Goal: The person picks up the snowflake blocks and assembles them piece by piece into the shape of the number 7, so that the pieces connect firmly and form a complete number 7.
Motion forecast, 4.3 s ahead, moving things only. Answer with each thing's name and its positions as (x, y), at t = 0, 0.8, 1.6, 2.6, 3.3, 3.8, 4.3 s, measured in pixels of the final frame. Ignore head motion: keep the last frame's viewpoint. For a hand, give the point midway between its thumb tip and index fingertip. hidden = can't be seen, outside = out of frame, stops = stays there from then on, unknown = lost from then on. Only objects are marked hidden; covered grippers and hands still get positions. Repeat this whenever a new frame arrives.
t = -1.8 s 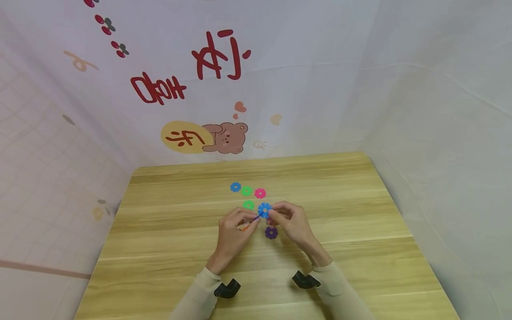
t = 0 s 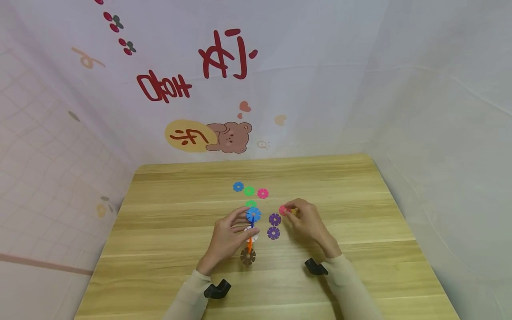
pink snowflake block: (284, 210) (284, 210) (285, 208) (276, 212) (272, 216) stops
right hand: (285, 212) (283, 210) (284, 210) (278, 215) (276, 220) stops

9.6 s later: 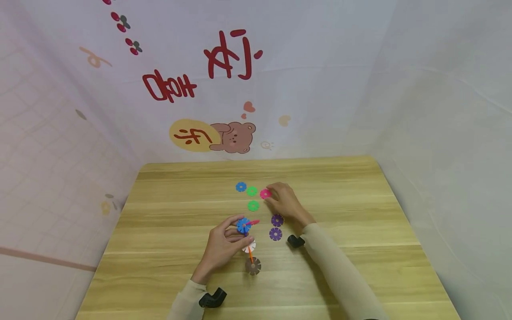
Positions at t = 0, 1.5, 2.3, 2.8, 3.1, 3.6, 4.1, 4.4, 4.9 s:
multicolored snowflake block assembly: (249, 244) (251, 245) (255, 244) (259, 244) (261, 244) (261, 244) (261, 244) stops
light blue snowflake block: (244, 225) (245, 225) (250, 224) (255, 223) (257, 223) (258, 223) stops
pink snowflake block: (254, 222) (255, 222) (261, 221) (265, 221) (267, 221) (267, 221) (267, 222) stops
pink snowflake block: (266, 194) (270, 198) (279, 210) (283, 213) (281, 217) (280, 220) (280, 222) (279, 223) (278, 226)
left hand: (248, 230) (250, 230) (254, 228) (259, 228) (260, 227) (261, 228) stops
right hand: (266, 194) (269, 199) (279, 210) (284, 213) (283, 216) (281, 218) (281, 220) stops

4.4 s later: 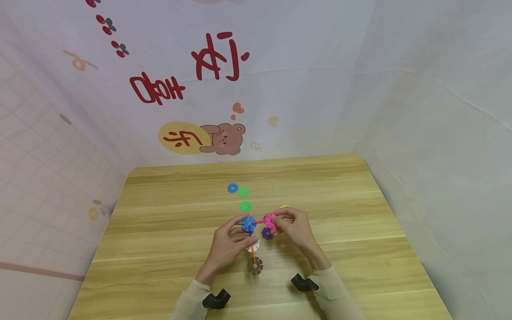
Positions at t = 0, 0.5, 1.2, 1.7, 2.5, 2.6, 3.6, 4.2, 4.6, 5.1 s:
multicolored snowflake block assembly: (253, 244) (253, 247) (254, 243) (255, 242) (257, 244) (257, 244) (259, 244) (257, 244) (247, 243) (241, 244)
light blue snowflake block: (249, 224) (249, 226) (251, 224) (251, 222) (252, 224) (252, 225) (247, 228) (244, 229) (235, 229) (230, 230)
pink snowflake block: (258, 222) (258, 225) (259, 222) (259, 221) (259, 222) (259, 223) (257, 224) (254, 224) (244, 223) (239, 225)
pink snowflake block: (270, 220) (270, 223) (269, 221) (269, 220) (268, 221) (269, 220) (267, 220) (264, 219) (254, 218) (248, 220)
left hand: (253, 229) (252, 231) (254, 228) (255, 227) (258, 226) (260, 227) (261, 229) (257, 229) (248, 228) (241, 229)
right hand: (271, 219) (270, 221) (269, 219) (269, 218) (269, 218) (269, 218) (267, 220) (277, 215) (286, 214) (277, 218)

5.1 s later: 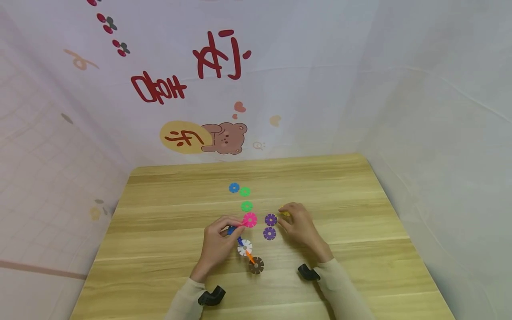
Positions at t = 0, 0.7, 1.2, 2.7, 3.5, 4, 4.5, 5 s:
multicolored snowflake block assembly: (243, 244) (243, 245) (243, 244) (251, 248) stops
light blue snowflake block: (231, 230) (231, 231) (232, 230) (240, 231) (244, 227) stops
pink snowflake block: (241, 225) (240, 225) (241, 225) (251, 227) (254, 222) (254, 223) (255, 223) hidden
pink snowflake block: (250, 220) (250, 220) (250, 219) (260, 224) (265, 219) (265, 221) (266, 220) (262, 223)
yellow snowflake block: (285, 214) hidden hidden (272, 216) stops
left hand: (243, 229) (242, 230) (244, 230) (254, 232) (257, 227) (257, 229) (259, 228) (264, 224)
right hand: (279, 218) (270, 222) (270, 221) (274, 219) (276, 216) (275, 219) (276, 218) (270, 221)

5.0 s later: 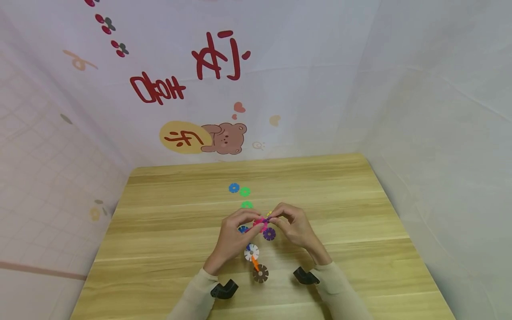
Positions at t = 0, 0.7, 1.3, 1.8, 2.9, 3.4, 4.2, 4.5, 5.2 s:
multicolored snowflake block assembly: (250, 248) (245, 253) (240, 250) (236, 249) (237, 252) (239, 253) stops
pink snowflake block: (261, 224) (254, 230) (246, 228) (241, 225) (245, 229) (247, 230) (250, 233) stops
purple snowflake block: (268, 220) (261, 221) (252, 217) (246, 214) (250, 219) (253, 220) stops
purple snowflake block: (270, 234) (270, 234) (270, 234) (267, 234) (268, 223) (268, 220) (267, 217) (267, 217) (263, 220)
left hand: (263, 225) (257, 226) (248, 223) (242, 220) (246, 225) (250, 225) (255, 230) stops
right hand: (269, 223) (268, 221) (270, 232) (267, 236) (271, 225) (270, 219) (269, 215) stops

